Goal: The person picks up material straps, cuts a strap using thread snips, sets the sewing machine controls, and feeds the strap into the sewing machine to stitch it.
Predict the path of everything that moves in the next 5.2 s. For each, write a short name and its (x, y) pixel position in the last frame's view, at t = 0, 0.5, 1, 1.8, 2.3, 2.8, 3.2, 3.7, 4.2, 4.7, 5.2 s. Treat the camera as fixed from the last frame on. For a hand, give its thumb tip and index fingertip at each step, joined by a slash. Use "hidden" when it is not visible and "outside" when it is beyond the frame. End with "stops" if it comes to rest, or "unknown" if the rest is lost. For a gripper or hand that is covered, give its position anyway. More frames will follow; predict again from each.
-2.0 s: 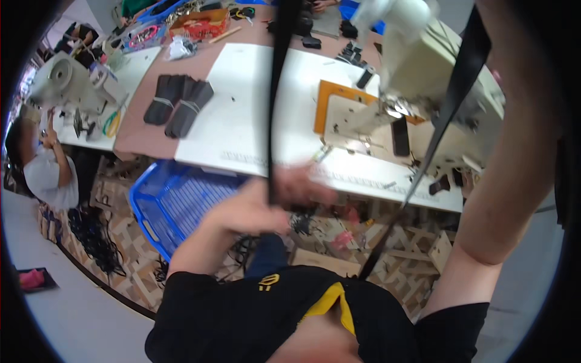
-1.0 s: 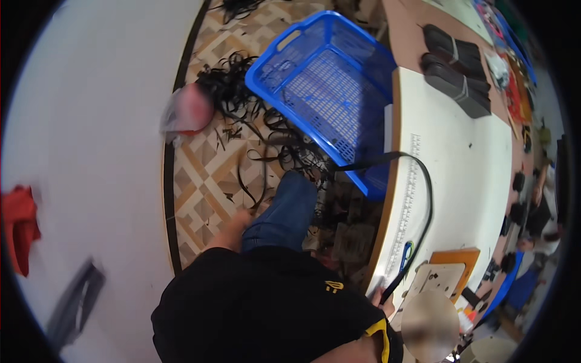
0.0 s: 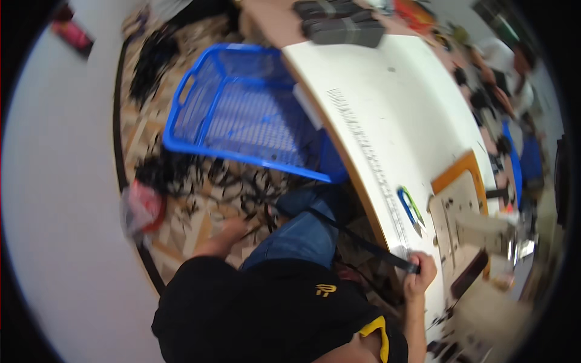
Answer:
long black strap: (350, 236) (299, 334) outside (433, 291) (460, 245) (433, 263) (449, 282) (424, 256) (380, 231) (386, 259) (388, 276)
green and blue thread snips: (409, 207) (409, 207) (409, 207) (409, 207) (409, 207) (409, 207) (409, 207) (409, 207) (421, 232) (418, 261) (414, 273)
left hand: (249, 223)/(245, 218) (350, 277)/(366, 274) (111, 35)/(127, 28) (415, 27)/(457, 57) (422, 298)/(416, 288) (435, 255)/(432, 258) (474, 255)/(473, 260) (453, 197)/(459, 206) (415, 205)/(414, 200) (415, 246)/(417, 240) (412, 269)/(414, 264)
right hand: (412, 255)/(412, 255) outside outside (420, 362)/(412, 348) (447, 311)/(457, 239) (406, 291)/(400, 282) (422, 310)/(445, 288) (429, 247)/(431, 241) (414, 238)/(420, 235) (413, 264)/(413, 256) (418, 278)/(407, 271)

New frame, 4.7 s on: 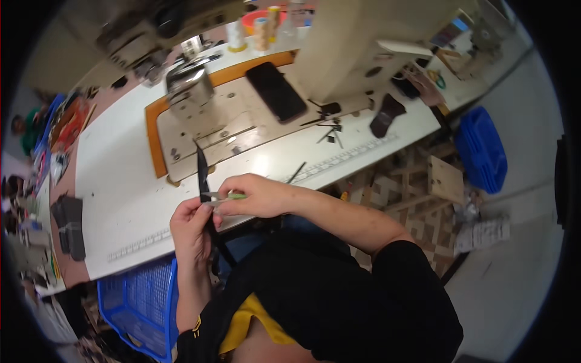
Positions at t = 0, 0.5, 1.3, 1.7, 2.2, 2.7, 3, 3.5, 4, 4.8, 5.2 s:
long black strap: (216, 238) (235, 236) (239, 237) (307, 157) (288, 176) (233, 198) (212, 176) (218, 152) (222, 155) (203, 142) (204, 143)
green and blue thread snips: (225, 197) (239, 201) (329, 142) (339, 132) (334, 95) (253, 56) (258, 69) (235, 113) (230, 131) (214, 112) (216, 108)
left hand: (207, 203)/(204, 197) (235, 203)/(232, 198) (240, 214)/(237, 217) (306, 160)/(299, 154) (277, 149)/(274, 147) (204, 159)/(204, 160) (177, 128)/(176, 130) (139, 70)/(146, 66) (201, 123)/(195, 110) (186, 111)/(187, 98) (182, 109)/(185, 96)
right hand: (222, 209)/(223, 199) (240, 201)/(241, 204) (316, 155)/(323, 127) (337, 134)/(333, 124) (319, 89)/(319, 83) (228, 44)/(227, 39) (233, 49)/(233, 48) (210, 122)/(211, 113) (217, 130)/(208, 125) (223, 110)/(191, 89) (217, 109)/(191, 89)

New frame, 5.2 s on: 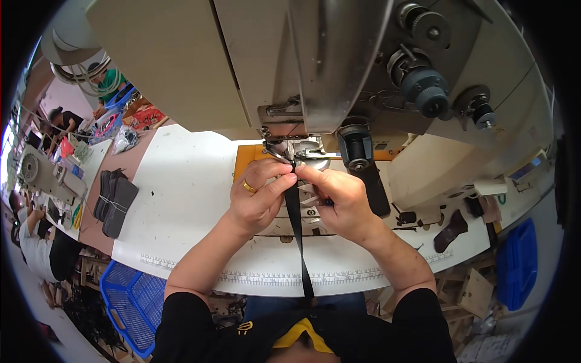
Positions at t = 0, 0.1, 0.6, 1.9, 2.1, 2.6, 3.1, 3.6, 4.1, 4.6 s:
long black strap: (296, 225) (297, 225) (299, 229) (293, 242) (295, 241) (304, 255) (292, 239) (263, 227) (263, 219) (264, 216)
green and blue thread snips: (317, 197) (317, 197) (315, 199) (449, 245) (429, 246) (510, 222) (507, 179) (504, 179) (507, 167) (514, 162)
left hand: (283, 182)/(294, 175) (283, 182)/(294, 176) (286, 185)/(293, 179) (276, 176)/(286, 170) (277, 173)/(287, 165) (293, 230)/(300, 235) (306, 271)/(314, 274) (254, 239)/(255, 233) (268, 234)/(269, 234) (273, 228)/(275, 227)
right hand: (316, 195)/(302, 171) (316, 195)/(302, 170) (314, 194)/(301, 172) (437, 232)/(436, 221) (413, 235)/(415, 225) (508, 206)/(513, 196) (504, 171)/(522, 160) (502, 172)/(516, 155) (506, 169)/(514, 157) (514, 165)/(520, 152)

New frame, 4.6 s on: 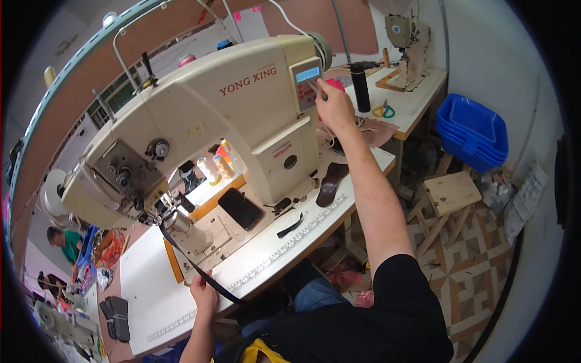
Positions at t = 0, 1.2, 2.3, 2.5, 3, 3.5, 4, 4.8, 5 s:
long black strap: (198, 270) (194, 263) (191, 259) (191, 259) (191, 261) (195, 262) (195, 266) (191, 259) (190, 260)
green and blue thread snips: (320, 92) (188, 231) (188, 236) (189, 235) (188, 235) (187, 235) (182, 239) (193, 231) (193, 230)
left hand: (210, 274)/(210, 273) (181, 239)/(176, 235) (180, 240)/(175, 234) (180, 240)/(175, 234) (178, 237)/(173, 233) (165, 209)/(171, 208) (170, 208)/(174, 207) (157, 256)/(159, 247) (162, 257)/(163, 248)
right hand: (319, 95)/(319, 79) (191, 229)/(174, 222) (191, 232)/(172, 224) (191, 232)/(172, 223) (191, 233)/(172, 224) (188, 233)/(173, 225) (190, 234)/(171, 225) (196, 226)/(171, 222) (196, 226)/(171, 221)

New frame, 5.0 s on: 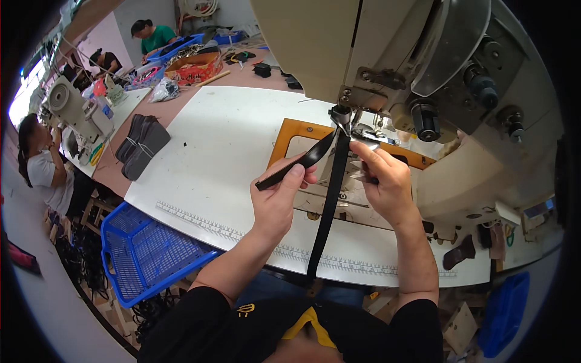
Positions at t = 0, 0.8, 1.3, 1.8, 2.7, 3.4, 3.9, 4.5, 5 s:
green and blue thread snips: (366, 176) (357, 176) (357, 176) (356, 175) (355, 174) (353, 175) (354, 174) (354, 174) (347, 173)
left hand: (298, 166)/(307, 153) (336, 162)/(344, 156) (334, 159)/(342, 155) (335, 157)/(342, 155) unknown

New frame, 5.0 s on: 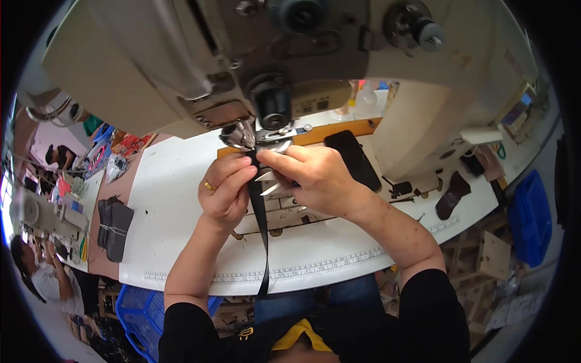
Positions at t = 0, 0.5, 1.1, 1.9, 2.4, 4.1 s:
long black strap: (262, 222) (261, 224) (262, 223) (262, 223) (259, 217) (251, 214)
green and blue thread snips: (275, 184) (270, 185) (302, 182) (354, 106) (345, 115) (319, 115)
left hand: (247, 172)/(254, 166) (245, 170)/(251, 167) (250, 171)/(257, 169) (251, 167)/(254, 164) (250, 169)/(249, 164) (245, 169)/(242, 166)
right hand: (286, 175)/(262, 153) (278, 175)/(262, 156) (301, 172)/(285, 151) (321, 100)/(335, 61) (315, 100)/(323, 68) (289, 112)/(304, 81)

